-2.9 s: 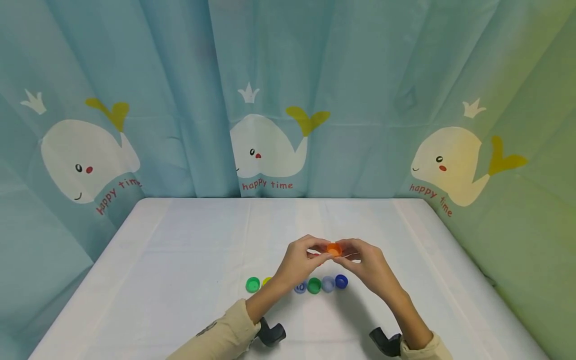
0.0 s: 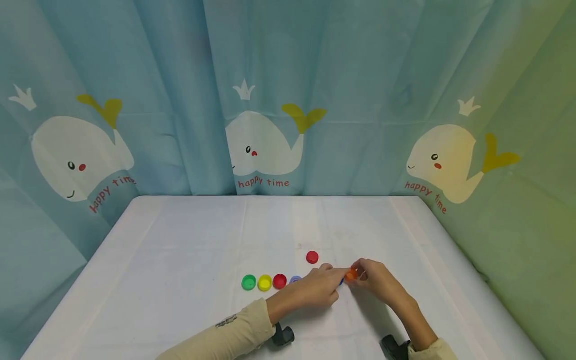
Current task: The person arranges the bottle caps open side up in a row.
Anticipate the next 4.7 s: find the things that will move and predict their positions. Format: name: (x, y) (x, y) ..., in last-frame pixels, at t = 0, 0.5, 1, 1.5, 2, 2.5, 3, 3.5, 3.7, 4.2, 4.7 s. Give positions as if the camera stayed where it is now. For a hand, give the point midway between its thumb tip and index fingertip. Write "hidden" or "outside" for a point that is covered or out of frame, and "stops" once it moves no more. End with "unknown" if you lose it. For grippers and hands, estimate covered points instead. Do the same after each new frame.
red bottle cap: (312, 257) (312, 257) (312, 257) (312, 257) (312, 257) (312, 257) (312, 257) (313, 255) (314, 253) (315, 246) (311, 240)
left hand: (344, 282) (342, 288) (341, 289) (340, 279) (304, 242) (304, 246) (309, 257) (312, 260) (312, 258) (314, 250) (311, 240)
right hand: (353, 280) (352, 282) (352, 282) (353, 282) (341, 260) (321, 252) (316, 259) (316, 259) (315, 257) (317, 252) (311, 246)

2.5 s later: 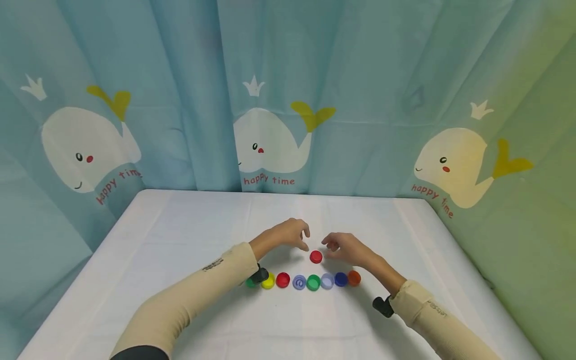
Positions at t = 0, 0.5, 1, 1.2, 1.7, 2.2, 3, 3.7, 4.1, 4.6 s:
red bottle cap: (316, 257) (316, 257) (317, 255) (317, 253) (319, 246) (315, 240) (308, 233) (302, 229) stops
left hand: (307, 245) (312, 256) (315, 259) (315, 258) (318, 250) (315, 240) (308, 233) (302, 230) stops
right hand: (324, 252) (320, 259) (319, 259) (319, 257) (321, 252) (315, 246) (309, 237) (306, 231) stops

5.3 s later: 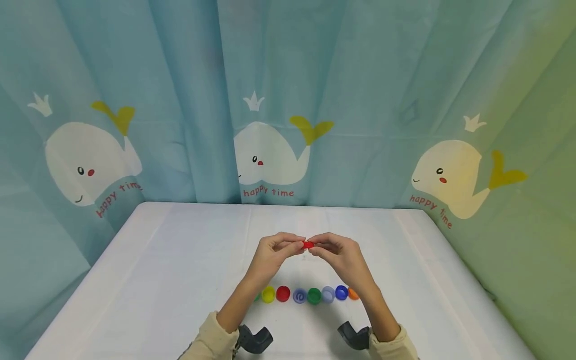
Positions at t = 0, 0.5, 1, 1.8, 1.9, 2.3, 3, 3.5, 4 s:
red bottle cap: (308, 245) (307, 246) (309, 244) (315, 254) (317, 257) (330, 262) (356, 270) (368, 275) (367, 282)
left hand: (302, 244) (303, 246) (303, 245) (311, 250) (313, 253) (327, 257) (349, 269) (364, 274) (361, 281)
right hand: (310, 248) (308, 249) (309, 245) (314, 254) (317, 256) (330, 263) (356, 275) (369, 280) (368, 288)

